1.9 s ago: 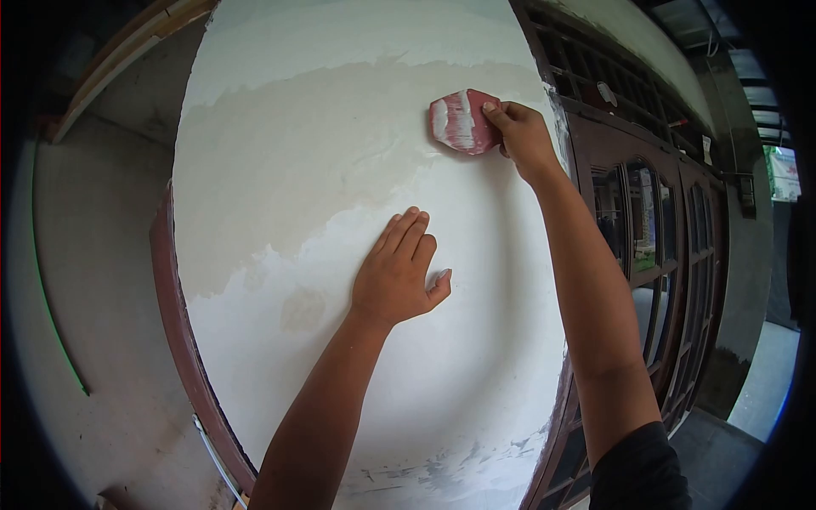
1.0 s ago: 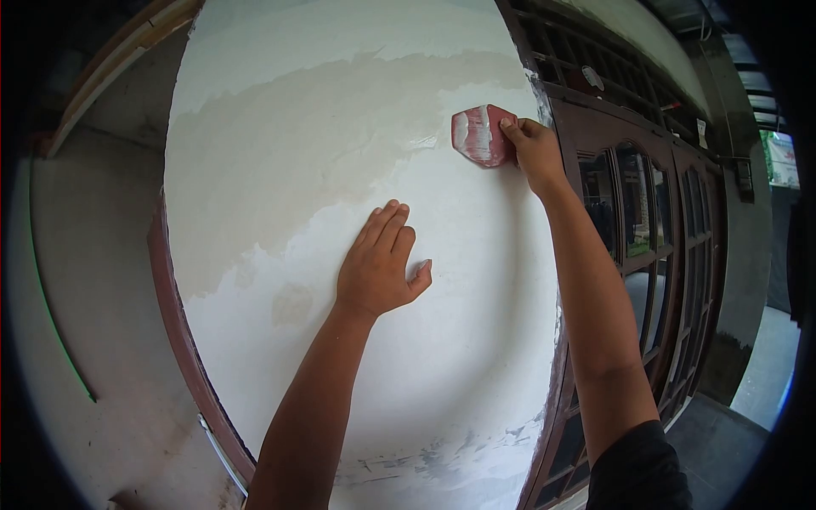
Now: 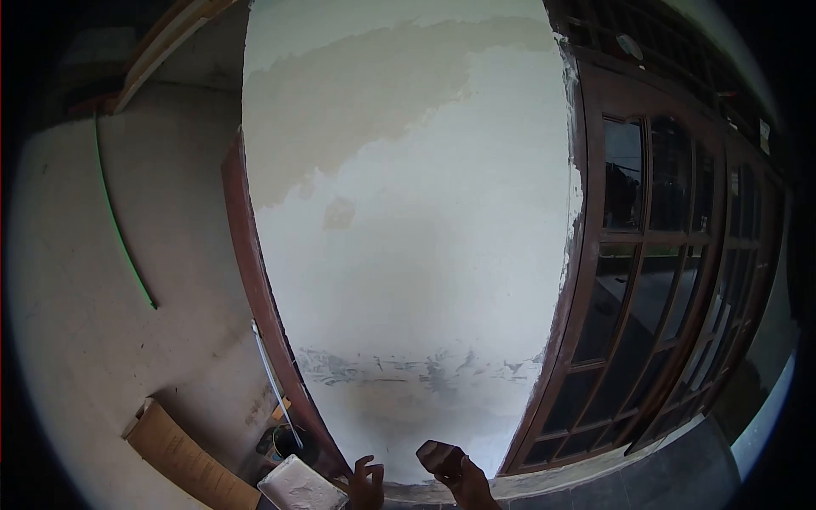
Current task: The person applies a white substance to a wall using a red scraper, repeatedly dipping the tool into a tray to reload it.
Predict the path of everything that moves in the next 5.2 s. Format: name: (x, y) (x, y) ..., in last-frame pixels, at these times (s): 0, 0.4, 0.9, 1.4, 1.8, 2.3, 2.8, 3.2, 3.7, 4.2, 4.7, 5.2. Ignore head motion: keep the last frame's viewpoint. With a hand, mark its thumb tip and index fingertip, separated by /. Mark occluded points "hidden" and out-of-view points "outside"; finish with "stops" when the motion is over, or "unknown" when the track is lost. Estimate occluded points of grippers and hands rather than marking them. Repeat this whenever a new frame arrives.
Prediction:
red plastic scraper: (440, 458) (391, 461) (322, 455) (322, 446) (313, 470) (306, 502) (292, 505) (292, 507) (296, 502) (298, 508) outside outside
left hand: (381, 469)/(371, 462) (289, 471)/(290, 456) (225, 459)/(238, 446) (228, 459)/(239, 456) (241, 485)/(253, 487) (255, 503)/(272, 509) (262, 506)/outside (264, 506)/outside (265, 505)/outside (270, 508)/outside stops
right hand: (463, 457)/(445, 453) (420, 466)/(402, 458) (343, 461)/(332, 453) (337, 444)/(329, 443) (318, 470)/(319, 469) (310, 499)/(312, 500) (296, 504)/(300, 503) (296, 505)/(299, 504) (299, 500)/(302, 499) (301, 505)/(305, 505) outside outside

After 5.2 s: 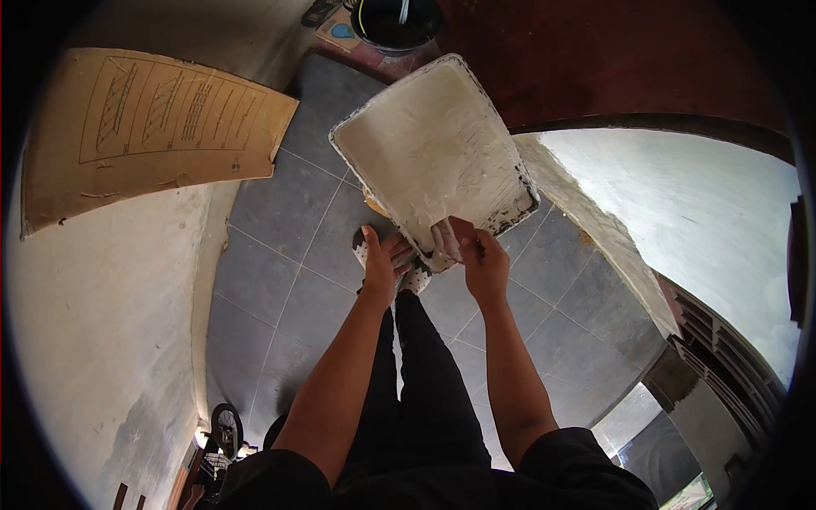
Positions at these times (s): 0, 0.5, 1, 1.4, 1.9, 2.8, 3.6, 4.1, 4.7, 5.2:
red plastic scraper: (453, 238) (443, 229) (438, 232) (411, 245) (419, 279) (450, 279) (429, 229) (437, 232) (443, 228) (467, 257)
left hand: (362, 225)/(404, 234) (363, 228)/(403, 234) (353, 228)/(396, 233) (340, 221)/(394, 225) (337, 209)/(394, 222) (344, 208)/(395, 222) (352, 221)/(403, 235) (353, 220)/(403, 234) (348, 225)/(394, 236) (328, 239)/(381, 230)
right hand: (466, 241)/(469, 234) (451, 235)/(450, 230) (440, 252)/(441, 232) (408, 268)/(409, 247) (422, 303)/(425, 288) (453, 293)/(458, 284) (441, 226)/(446, 225) (440, 214)/(440, 213) (456, 199)/(448, 208) (501, 249)/(474, 239)

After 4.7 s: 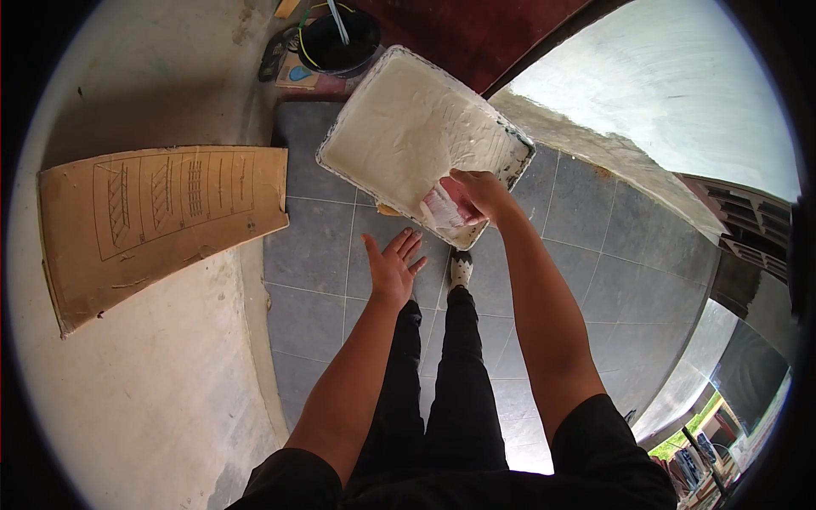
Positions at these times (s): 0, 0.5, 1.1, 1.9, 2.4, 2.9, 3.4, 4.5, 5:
red plastic scraper: (451, 204) (479, 218) (722, 278) hidden hidden hidden hidden hidden hidden
left hand: (362, 233)/(411, 230) (340, 245)/(392, 224) unknown
right hand: (452, 171)/(450, 185) (508, 198)/(480, 198) (761, 256)/(747, 230) unknown

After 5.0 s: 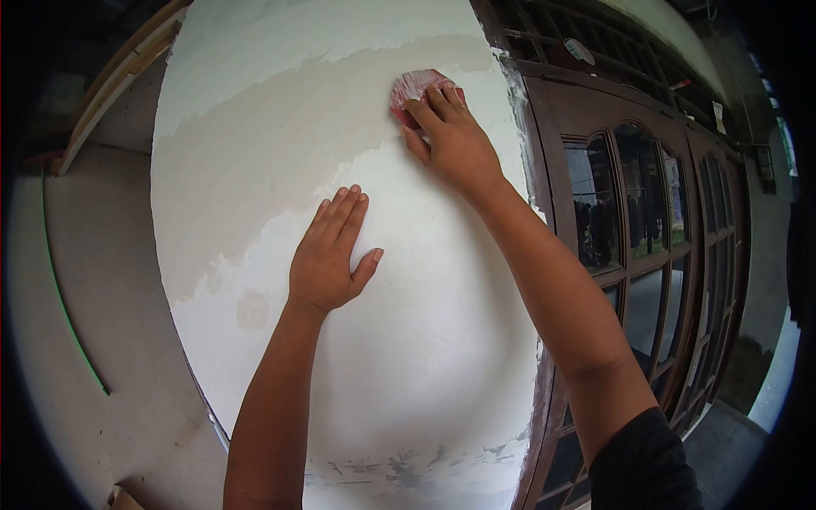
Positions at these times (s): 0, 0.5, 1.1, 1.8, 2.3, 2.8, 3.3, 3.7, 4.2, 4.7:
red plastic scraper: (425, 99) (427, 105) (435, 163) (415, 129) (402, 96) (422, 154) (421, 146) (415, 138) (396, 111) (424, 97)
right hand: (409, 133)/(414, 106) (408, 145)/(415, 114) (416, 199)/(427, 165) (414, 165)/(409, 131) (417, 137)/(397, 103) (441, 191)/(414, 160) (439, 180)/(412, 150) (434, 174)/(408, 145) (416, 144)/(389, 117) (439, 132)/(416, 104)

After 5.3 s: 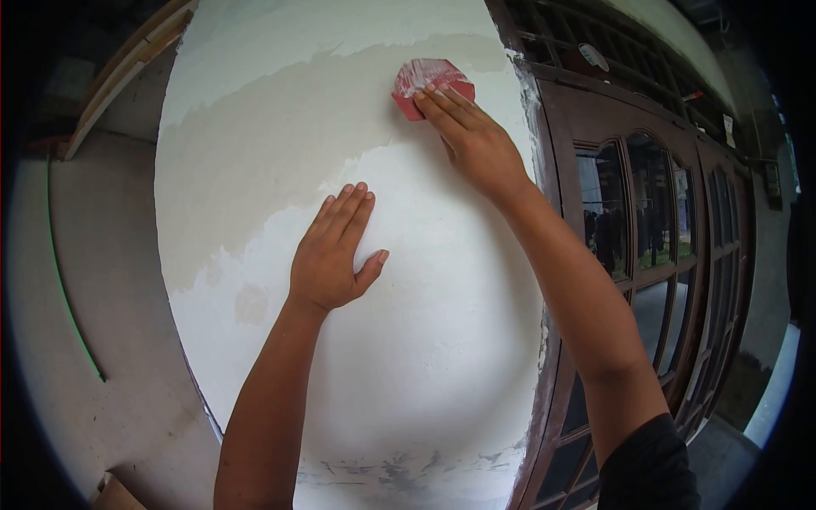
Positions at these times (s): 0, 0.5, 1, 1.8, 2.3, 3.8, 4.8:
red plastic scraper: (432, 89) (430, 168) (407, 117) (405, 112) (419, 100) (429, 151) (432, 86)
right hand: (446, 131)/(421, 98) (444, 202)/(421, 172) (421, 153)/(398, 126) (426, 145)/(397, 120) (437, 134)/(412, 107) (449, 185)/(426, 161) (465, 71)/(471, 86)

